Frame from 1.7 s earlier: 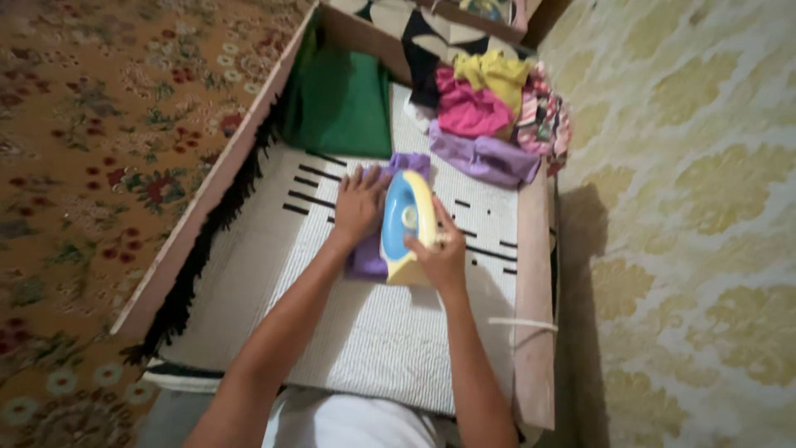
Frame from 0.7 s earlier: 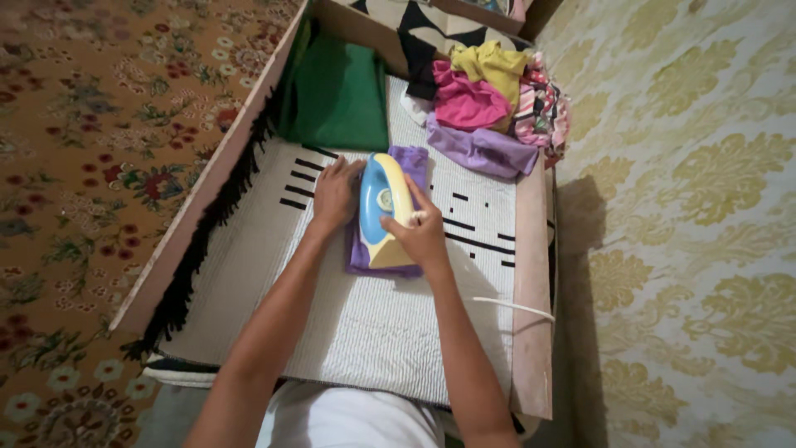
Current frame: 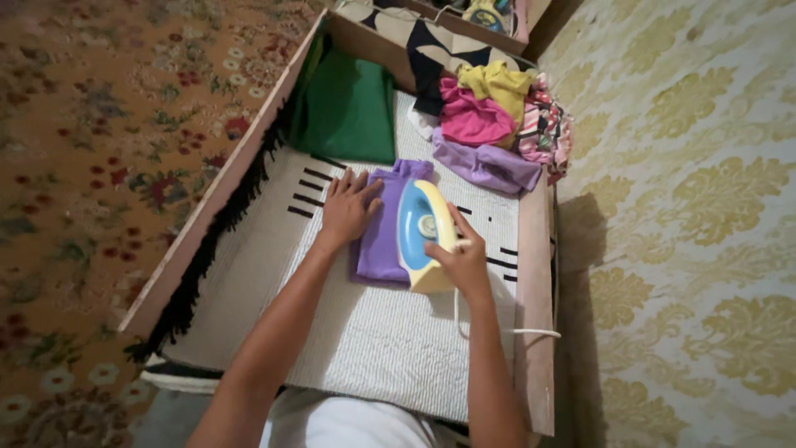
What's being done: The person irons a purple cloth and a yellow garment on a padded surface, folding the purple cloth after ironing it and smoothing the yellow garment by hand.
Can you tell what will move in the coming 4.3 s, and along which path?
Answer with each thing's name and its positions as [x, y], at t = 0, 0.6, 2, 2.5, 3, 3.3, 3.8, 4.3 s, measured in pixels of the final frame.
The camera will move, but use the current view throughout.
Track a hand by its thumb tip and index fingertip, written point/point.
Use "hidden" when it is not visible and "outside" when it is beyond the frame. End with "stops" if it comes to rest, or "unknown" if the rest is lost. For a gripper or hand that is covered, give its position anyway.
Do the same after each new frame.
blue and yellow iron: [425, 234] [450, 239] [518, 219] [537, 218] [540, 203] [542, 190] [540, 189] [551, 189]
folded purple cloth: [386, 224] [386, 224] [395, 223] [414, 184] [346, 57] [343, 106] stops
yellow shorts: [496, 86] [496, 86] [496, 86] [496, 86] [496, 86] [496, 86] [516, 93] [503, 95]
left hand: [380, 201]/[380, 179] [381, 203]/[381, 181] [420, 294]/[427, 242] [395, 195]/[402, 182] [352, 85]/[363, 75] [370, 147]/[379, 131] [482, 84]/[486, 80] [505, 76]/[499, 62]
right hand: [428, 248]/[450, 206] [450, 253]/[475, 216] [476, 268]/[500, 242] [479, 263]/[506, 252] [479, 261]/[508, 253] [481, 245]/[506, 241] [486, 239]/[498, 234] [489, 230]/[549, 230]

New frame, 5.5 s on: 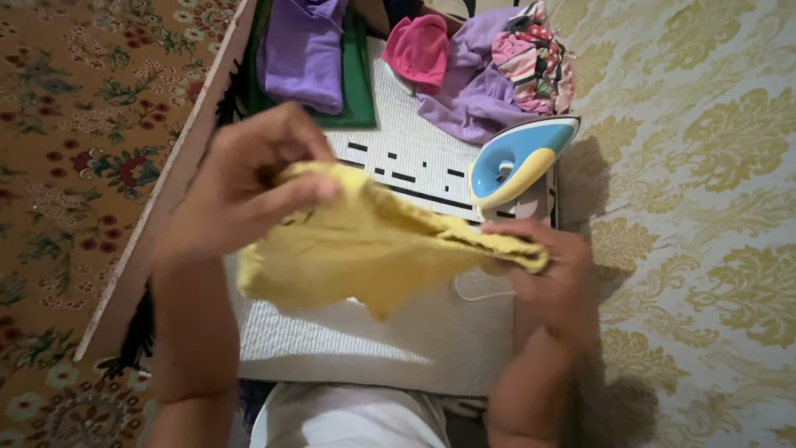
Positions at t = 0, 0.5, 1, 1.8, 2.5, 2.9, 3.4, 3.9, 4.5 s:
yellow shorts: [367, 243] [410, 115] [313, 213] [330, 211] [315, 218] [318, 219] [324, 225] [329, 226] [331, 228]
left hand: [339, 191]/[337, 169] [278, 84]/[281, 91] [211, 285]/[226, 266] [352, 134]/[339, 128] [377, 290]/[383, 280] [389, 307]/[394, 290] [406, 306]/[414, 293] [338, 188]/[325, 177] [357, 154]/[349, 131]
right hand: [489, 256]/[487, 223] [520, 162]/[516, 129] [426, 264]/[424, 241] [437, 160]/[454, 154] [401, 287]/[401, 275] [430, 234]/[451, 214] [448, 175]/[463, 152] [451, 190]/[462, 145] [401, 219]/[405, 186]

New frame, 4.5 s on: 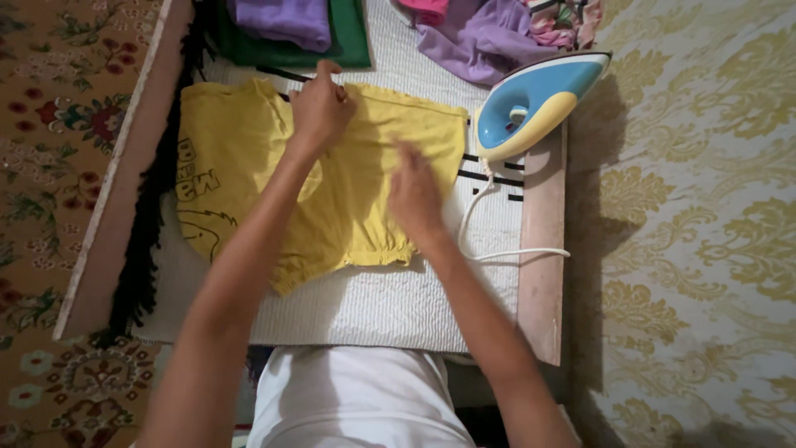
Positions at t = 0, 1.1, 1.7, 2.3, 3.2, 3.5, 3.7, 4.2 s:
blue and yellow iron: [537, 105] [537, 105] [537, 105] [544, 93] [367, 178] [358, 145] [345, 177] [350, 181]
left hand: [348, 100]/[338, 73] [346, 102]/[332, 68] [338, 93]/[333, 75] [331, 147]/[315, 106] [321, 142]/[313, 111] [327, 133]/[309, 104] [328, 116]/[310, 88] [351, 101]/[349, 73]
right hand: [399, 173]/[402, 136] [451, 131]/[452, 76] [372, 183]/[406, 137] [494, 136]/[529, 119] [379, 214]/[404, 145] [364, 173]/[389, 108] [356, 204]/[380, 136] [354, 201]/[382, 136]

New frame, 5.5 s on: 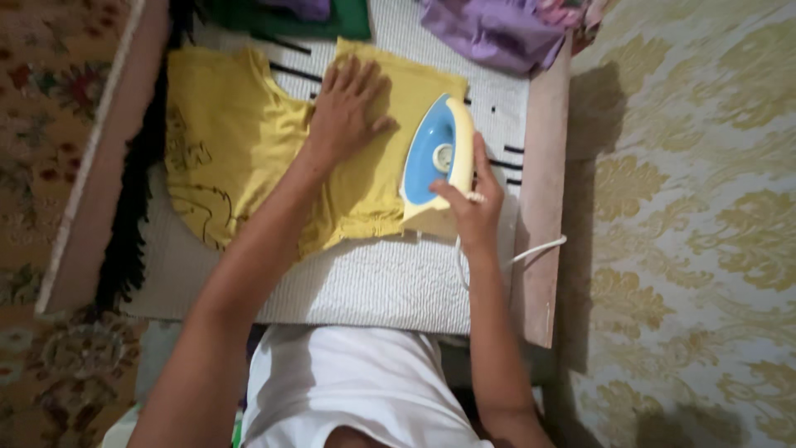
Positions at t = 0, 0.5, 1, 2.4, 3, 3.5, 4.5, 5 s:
blue and yellow iron: [438, 163] [425, 164] [408, 164] [384, 139] [434, 179] [388, 178] [364, 148] [413, 154]
left hand: [394, 122]/[383, 75] [390, 117]/[384, 75] [373, 94]/[377, 71] [359, 75]/[357, 49] [361, 109]/[363, 70] [359, 82]/[357, 58] [346, 63]/[349, 48] [361, 106]/[359, 65]
right hand: [437, 182]/[476, 132] [421, 187]/[463, 137] [404, 189]/[444, 131] [379, 162]/[414, 102] [434, 198]/[472, 146] [389, 202]/[419, 141] [364, 171]/[385, 108] [414, 176]/[447, 123]

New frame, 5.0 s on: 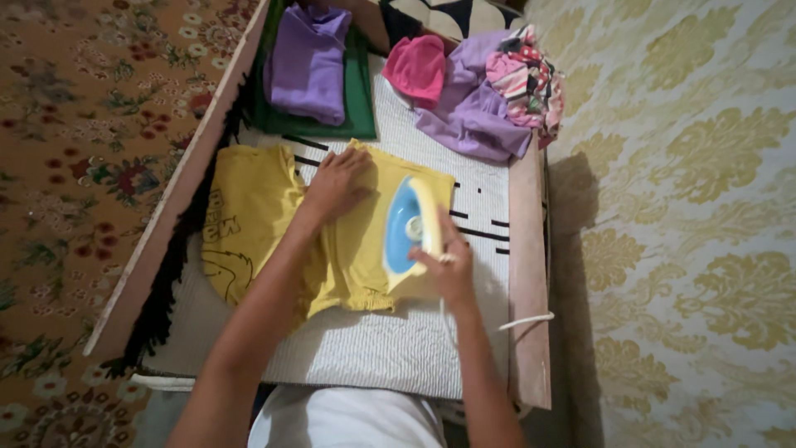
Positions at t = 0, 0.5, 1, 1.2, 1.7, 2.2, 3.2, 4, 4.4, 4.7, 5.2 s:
blue and yellow iron: [412, 233] [421, 250] [382, 259] [371, 227] [364, 210] [426, 216] [453, 225] [369, 240] [360, 257] [374, 252] [434, 245]
left hand: [368, 196]/[367, 164] [367, 195]/[366, 163] [361, 180]/[365, 162] [358, 166]/[362, 158] [347, 151]/[354, 145] [364, 190]/[364, 161] [366, 185]/[363, 158] [347, 170]/[354, 153] [348, 178]/[353, 160] stops
right hand: [413, 251]/[440, 208] [419, 264]/[447, 218] [384, 280]/[404, 225] [370, 247]/[388, 197] [361, 229]/[381, 178] [425, 230]/[449, 189] [449, 232]/[481, 200] [366, 263]/[391, 209] [358, 282]/[381, 227] [374, 278]/[396, 223] [433, 264]/[458, 220]

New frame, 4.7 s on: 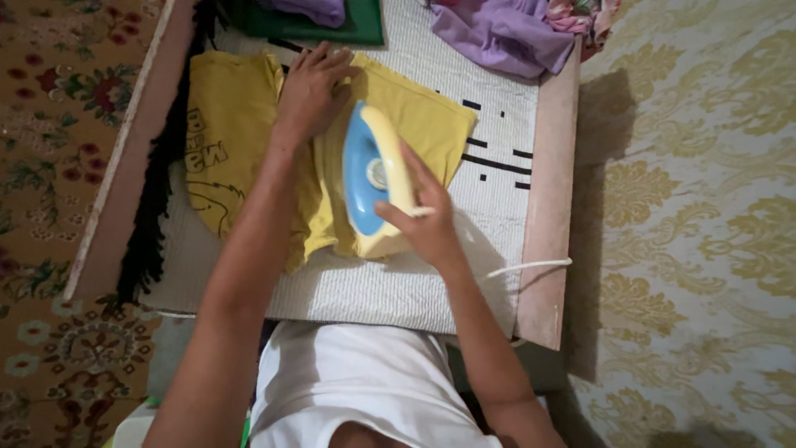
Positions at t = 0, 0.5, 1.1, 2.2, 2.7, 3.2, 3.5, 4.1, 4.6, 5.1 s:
blue and yellow iron: [378, 178] [446, 172] [390, 132] [363, 182] [471, 164] [515, 126] [504, 109] [561, 77] [545, 71] [545, 71]
yellow shorts: [318, 158] [318, 158] [318, 158] [318, 158] [318, 158] [318, 158] [318, 158] [318, 158] [324, 166] [336, 186]
left hand: [348, 89]/[356, 68] [344, 85]/[352, 61] [337, 81]/[345, 58] [340, 81]/[347, 62] [344, 82]/[350, 63] [343, 82]/[349, 62] [343, 82]/[349, 62] [345, 84]/[354, 64] [415, 274]/[413, 234] [433, 267]/[448, 243]
right hand: [378, 207]/[404, 144] [445, 193]/[476, 142] [393, 155]/[416, 94] [370, 214]/[391, 149] [476, 191]/[505, 141] [555, 111]/[553, 97] [525, 118]/[526, 92] [497, 126]/[522, 115] [454, 146]/[496, 133] [473, 121]/[482, 92]

